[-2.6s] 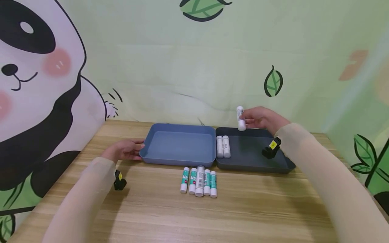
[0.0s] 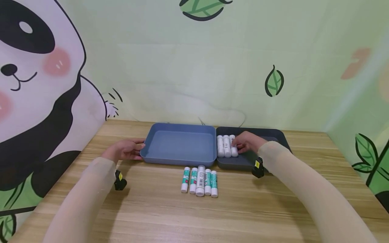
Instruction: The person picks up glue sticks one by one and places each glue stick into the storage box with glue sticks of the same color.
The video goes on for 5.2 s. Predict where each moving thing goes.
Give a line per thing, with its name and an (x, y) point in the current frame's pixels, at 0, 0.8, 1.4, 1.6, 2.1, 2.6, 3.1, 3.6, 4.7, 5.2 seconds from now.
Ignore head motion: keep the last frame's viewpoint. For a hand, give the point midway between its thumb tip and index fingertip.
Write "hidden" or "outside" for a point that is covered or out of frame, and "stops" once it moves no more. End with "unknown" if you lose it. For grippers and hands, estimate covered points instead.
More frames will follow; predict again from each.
right hand: (226, 143) (231, 135) (233, 119) (234, 119) (231, 131) (227, 152) (222, 167) (214, 174) (210, 174) (209, 176)

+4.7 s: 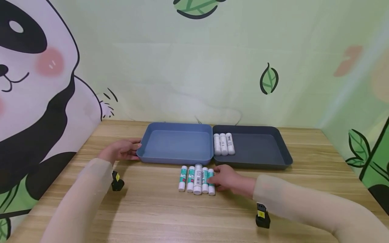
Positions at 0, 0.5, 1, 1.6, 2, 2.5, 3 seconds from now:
green-labelled glue stick: (211, 182) (212, 183) (213, 183) (212, 174) (213, 159) (215, 134) (211, 109)
right hand: (207, 172) (207, 174) (208, 173) (208, 164) (209, 150) (210, 127) (207, 105)

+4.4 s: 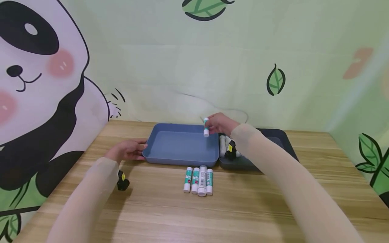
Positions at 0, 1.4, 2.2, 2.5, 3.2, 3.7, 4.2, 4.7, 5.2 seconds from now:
green-labelled glue stick: (206, 127) (206, 139) (213, 139) stops
right hand: (203, 124) (203, 136) (200, 124) (205, 120) (218, 138) (215, 160) (208, 170) stops

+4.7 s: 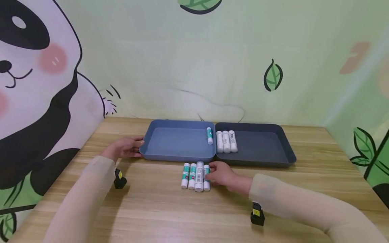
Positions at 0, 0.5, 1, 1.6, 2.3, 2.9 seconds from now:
green-labelled glue stick: (207, 178) (209, 178) (209, 177) (209, 164) (217, 111) (213, 75)
right hand: (204, 168) (204, 169) (204, 168) (205, 154) (212, 106) (206, 74)

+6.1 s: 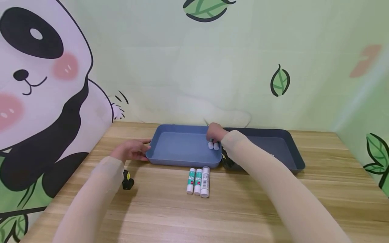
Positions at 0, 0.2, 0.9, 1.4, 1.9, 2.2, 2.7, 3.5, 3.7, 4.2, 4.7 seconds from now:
right hand: (208, 134) (207, 135) (211, 115) (215, 127) (215, 151) (211, 167) (208, 172) (204, 172) stops

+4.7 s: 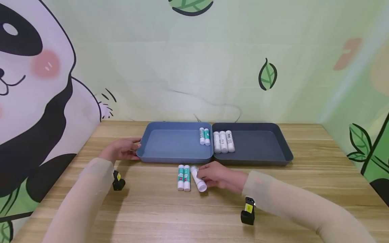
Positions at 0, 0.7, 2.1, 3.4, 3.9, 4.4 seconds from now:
white glue stick: (198, 179) (203, 175) (240, 105) (238, 127) (238, 133) (236, 139)
right hand: (195, 170) (199, 166) (233, 102) (231, 124) (231, 131) (229, 137)

